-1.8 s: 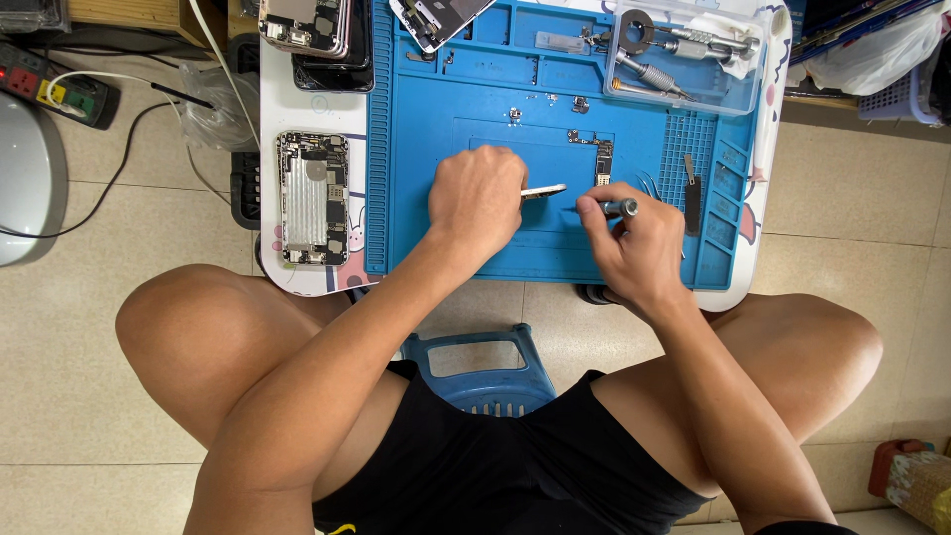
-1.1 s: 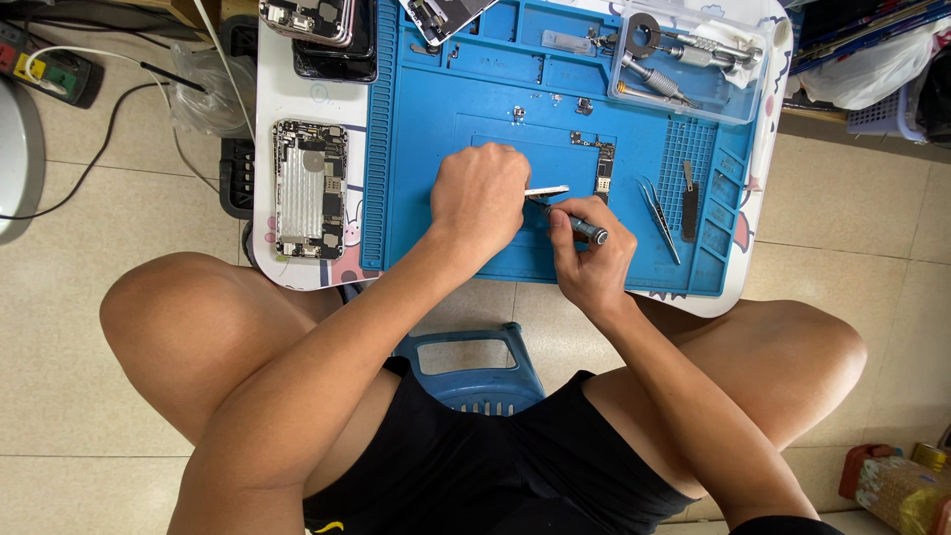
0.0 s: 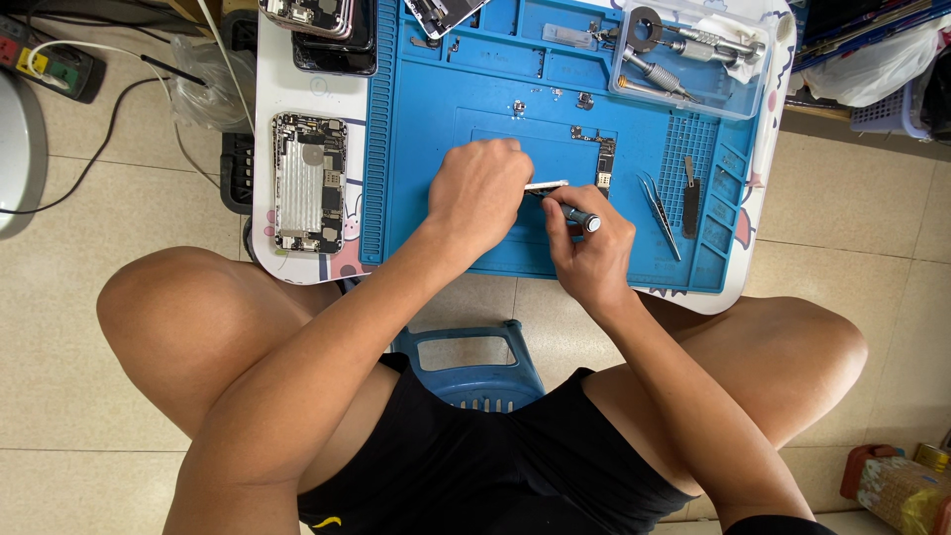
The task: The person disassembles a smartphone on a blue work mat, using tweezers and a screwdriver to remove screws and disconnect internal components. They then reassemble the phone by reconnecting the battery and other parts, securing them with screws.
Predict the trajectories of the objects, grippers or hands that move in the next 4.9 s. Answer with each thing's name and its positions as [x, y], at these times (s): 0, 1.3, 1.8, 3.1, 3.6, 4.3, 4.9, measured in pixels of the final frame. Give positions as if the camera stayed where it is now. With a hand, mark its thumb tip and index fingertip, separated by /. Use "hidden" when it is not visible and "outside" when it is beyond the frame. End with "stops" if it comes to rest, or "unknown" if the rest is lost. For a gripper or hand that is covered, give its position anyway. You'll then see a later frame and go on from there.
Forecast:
blue precision screwdriver: [572, 214] [570, 214] [662, 207] [705, 150] [617, 157] stops
left hand: [507, 175]/[509, 187] [507, 173]/[510, 193] [500, 171]/[498, 197] [502, 178]/[532, 160] [512, 175]/[552, 155] [515, 182]/[549, 158] [515, 185]/[541, 165]
right hand: [549, 199]/[547, 202] [550, 199]/[547, 201] [658, 186]/[631, 194] [710, 136]/[686, 139] [622, 150]/[605, 148] [611, 152]/[598, 149] [620, 150]/[608, 150]

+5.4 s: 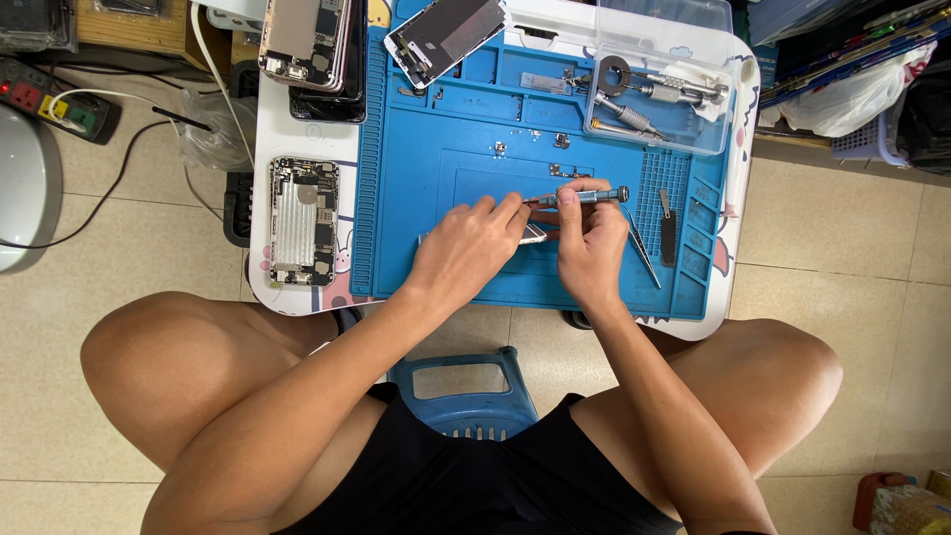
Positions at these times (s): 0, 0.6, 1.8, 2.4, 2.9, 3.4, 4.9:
open phone back housing: [487, 235] [489, 235] [487, 235] [497, 226] [498, 222] stops
blue precision screwdriver: [576, 198] [579, 196] [577, 195] [634, 191] [583, 217] [553, 223] [542, 226]
left hand: [500, 223]/[515, 209] [500, 221]/[514, 209] [492, 214]/[512, 215] [493, 207]/[488, 233] [485, 205]/[484, 223] stops
right hand: [568, 191]/[561, 196] [568, 191]/[560, 193] [572, 191]/[564, 192] [637, 182]/[616, 180] [572, 207]/[568, 216] [533, 217]/[537, 221] [522, 221]/[528, 221]

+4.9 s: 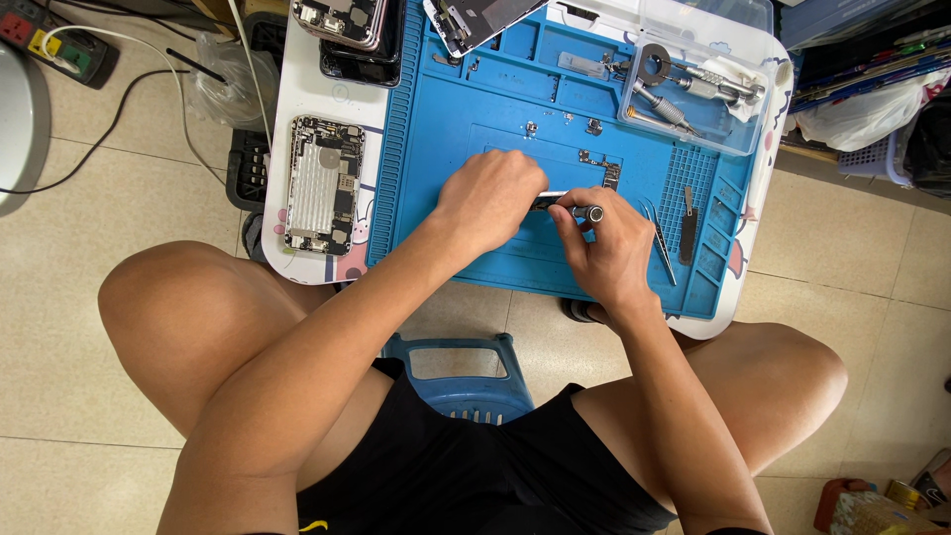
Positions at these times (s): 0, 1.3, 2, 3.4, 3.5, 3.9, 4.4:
blue precision screwdriver: [575, 211] [570, 195] [558, 186] [559, 185] [562, 181] stops
left hand: [510, 187]/[512, 206] [513, 189]/[507, 203] [513, 194]/[508, 183] stops
right hand: [554, 205]/[560, 205] [557, 187]/[557, 178] [559, 159]/[555, 159] [566, 165]/[554, 153] [547, 168]/[548, 154] [555, 159]/[544, 148] [549, 168]/[547, 154]

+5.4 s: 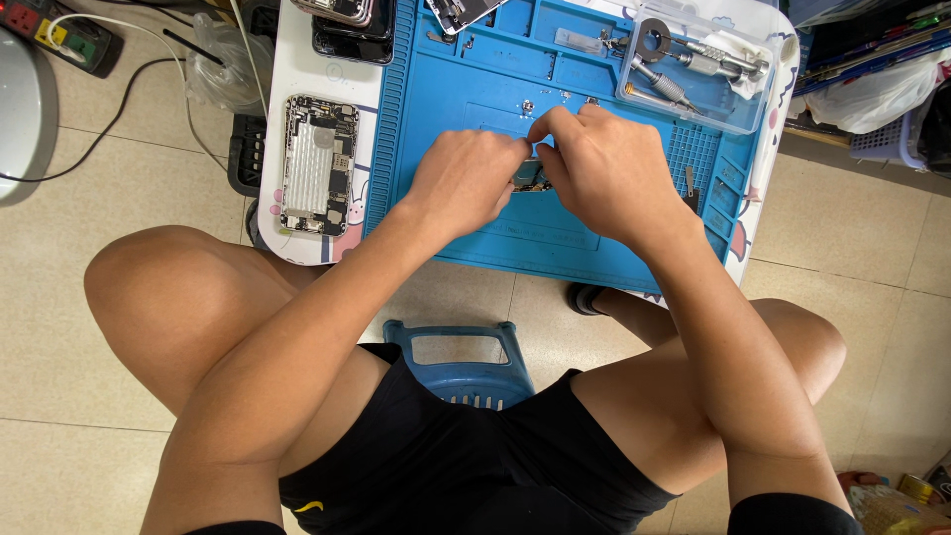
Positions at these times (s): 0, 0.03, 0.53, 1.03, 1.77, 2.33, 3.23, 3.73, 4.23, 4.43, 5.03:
open phone back housing: [517, 175] [517, 175] [516, 175] [517, 175] [541, 166] [562, 187] [559, 192] [582, 206] [573, 187] [541, 167] [534, 189]
blue precision screwdriver: hidden hidden hidden hidden [698, 201] [627, 220] [629, 224] [631, 220] [623, 206] [709, 183] [758, 157]
left hand: [500, 176]/[507, 165] [499, 177]/[507, 165] [502, 177]/[508, 161] [503, 180]/[510, 164] [563, 184]/[547, 176] [597, 209]/[581, 194] [597, 213]/[577, 200] [562, 199]/[586, 199] [554, 195]/[562, 197] [533, 185]/[539, 170] [548, 180]/[564, 160]
right hand: [549, 143]/[549, 141] [547, 143]/[549, 141] [548, 143]/[546, 141] [538, 139]/[547, 135] [722, 176]/[685, 197] [588, 213]/[582, 227] [587, 217]/[585, 243] [592, 187]/[583, 193] [591, 189]/[585, 191] [682, 157]/[662, 141] [773, 132]/[733, 144]

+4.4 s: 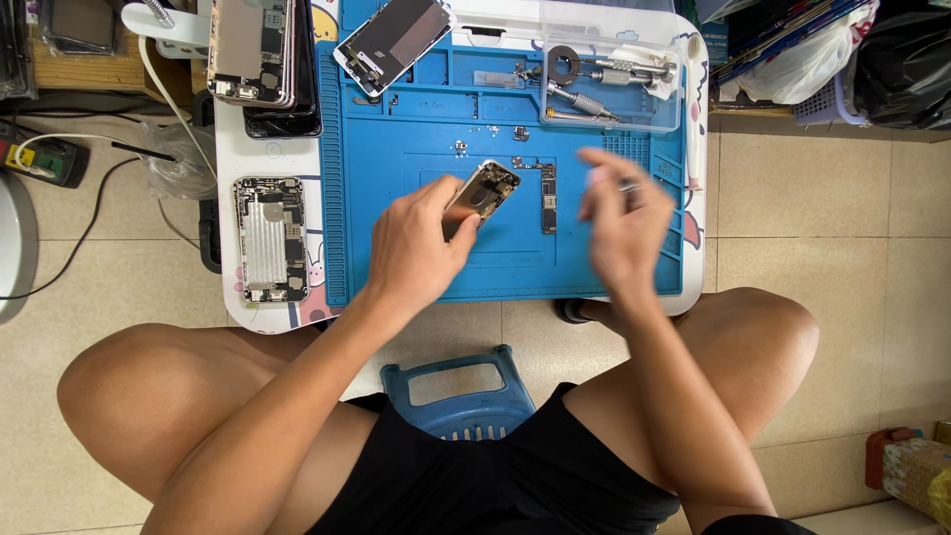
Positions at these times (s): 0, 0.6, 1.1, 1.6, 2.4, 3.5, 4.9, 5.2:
open phone back housing: [473, 204] [474, 223] [474, 221] [475, 223] [463, 220] stops
blue precision screwdriver: [627, 190] [675, 154] [669, 155] [674, 154] [576, 217] [594, 230] [591, 223] [590, 223]
left hand: [469, 221]/[472, 206] [485, 213]/[497, 191] [480, 212]/[491, 186] [484, 218]/[488, 194] [512, 228]/[509, 206] [517, 243]/[511, 238] [518, 243]/[510, 214] [516, 234]/[516, 228]
right hand: [597, 171]/[576, 160] [682, 131]/[652, 146] [667, 133]/[640, 149] [675, 131]/[645, 146] [559, 210]/[553, 206] [574, 226]/[566, 227] [575, 218]/[566, 218] [574, 218]/[565, 219]

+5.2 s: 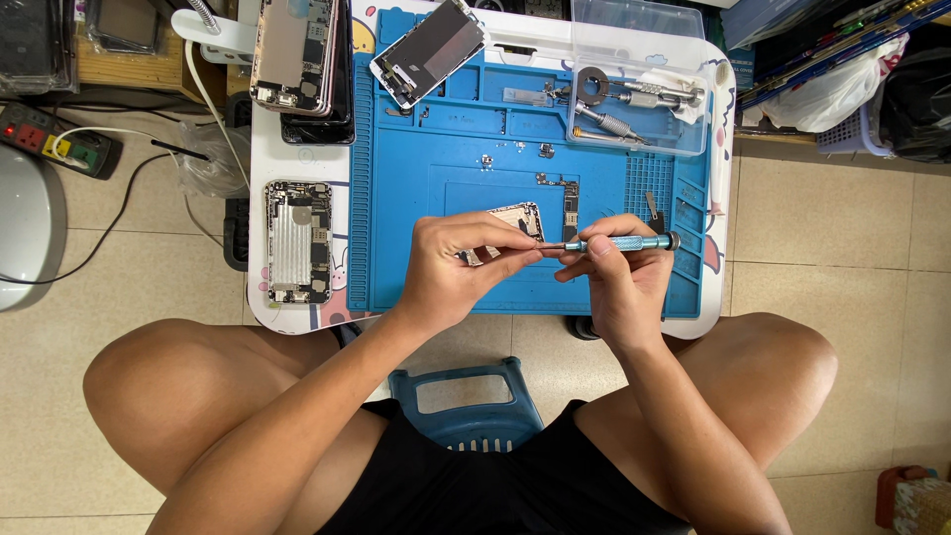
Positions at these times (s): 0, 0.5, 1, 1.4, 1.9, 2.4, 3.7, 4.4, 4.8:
blue precision screwdriver: [612, 244] [618, 241] [618, 222] [589, 234] [543, 240] [535, 239] [523, 231] [519, 206] [520, 208]
left hand: [540, 252]/[540, 246] [540, 258]/[529, 198] [483, 271]/[478, 216] [473, 256]/[483, 229] [473, 245]/[480, 232] [478, 240]/[477, 241] [479, 234]/[470, 235] stops
right hand: [596, 238]/[586, 239] [603, 232]/[592, 233] [604, 209]/[597, 219] [578, 227]/[585, 231] [530, 229]/[537, 234] [522, 229]/[527, 236] [508, 219]/[512, 223] [500, 204]/[506, 200] [502, 208]/[506, 200]

